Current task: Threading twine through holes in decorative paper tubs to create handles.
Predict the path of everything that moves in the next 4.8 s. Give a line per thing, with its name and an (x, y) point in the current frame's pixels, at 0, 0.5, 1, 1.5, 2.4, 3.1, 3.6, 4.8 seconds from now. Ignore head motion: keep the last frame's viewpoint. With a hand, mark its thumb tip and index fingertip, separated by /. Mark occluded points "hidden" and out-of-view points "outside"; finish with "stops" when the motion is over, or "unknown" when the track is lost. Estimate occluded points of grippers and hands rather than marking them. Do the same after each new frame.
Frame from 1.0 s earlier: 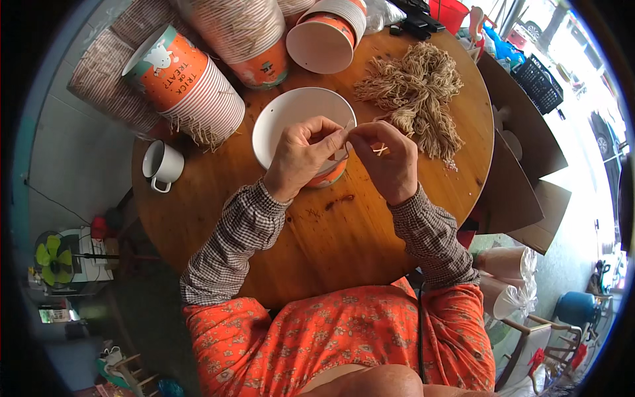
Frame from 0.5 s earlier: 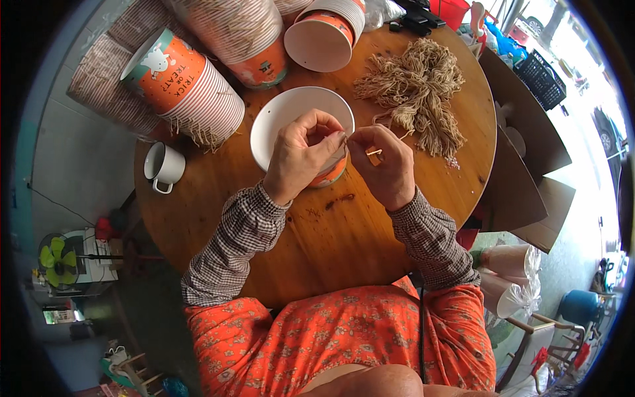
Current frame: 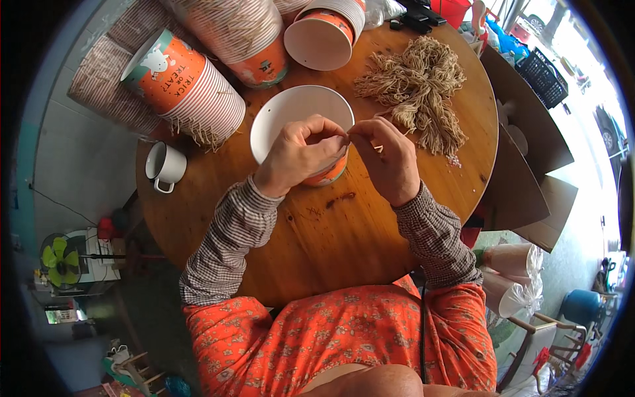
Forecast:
orange paper tub with white interior: (301, 129) (294, 138) (294, 138) (295, 139) (324, 133) (305, 131) (297, 133) (291, 134)
single strand of tan twine: (348, 139) (347, 135) (345, 142) (346, 142) (386, 130) (395, 139) (346, 202) (334, 203)
left hand: (342, 138)/(343, 137) (334, 131)/(346, 132) (330, 134)/(333, 135) (330, 134)/(332, 131) (351, 171)/(347, 170) (344, 170)/(344, 158) (339, 209)/(346, 198) (248, 130)/(256, 121)
right hand: (356, 139)/(357, 130) (352, 139)/(353, 128) (354, 141)/(355, 132) (358, 135)/(357, 136) (430, 69)/(429, 47) (463, 100)/(453, 90) (405, 176)/(400, 172) (358, 187)/(358, 184)

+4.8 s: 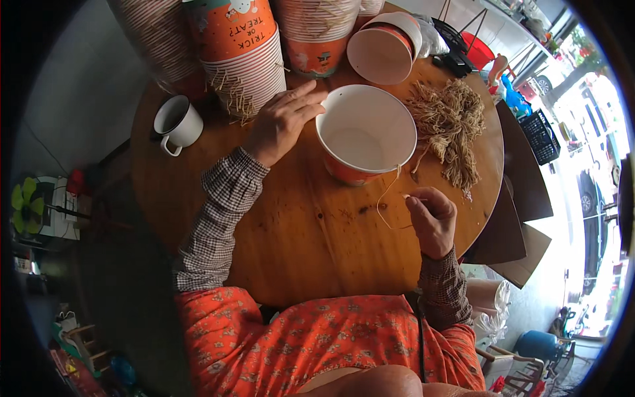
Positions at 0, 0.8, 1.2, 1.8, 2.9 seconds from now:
orange paper tub with white interior: (364, 133) (321, 125) (321, 125) (326, 125) (336, 135)
single strand of tan twine: (380, 209) (379, 175) (368, 178) (376, 145) (376, 160)
left hand: (309, 113)/(323, 107) (383, 188)/(372, 189) (348, 190)/(345, 178) (329, 164)/(333, 150) (349, 164)/(351, 159)
right hand: (408, 199)/(407, 196) (385, 195)/(384, 192) (367, 192)/(367, 191) (382, 159)/(380, 151) (357, 179)/(361, 171)

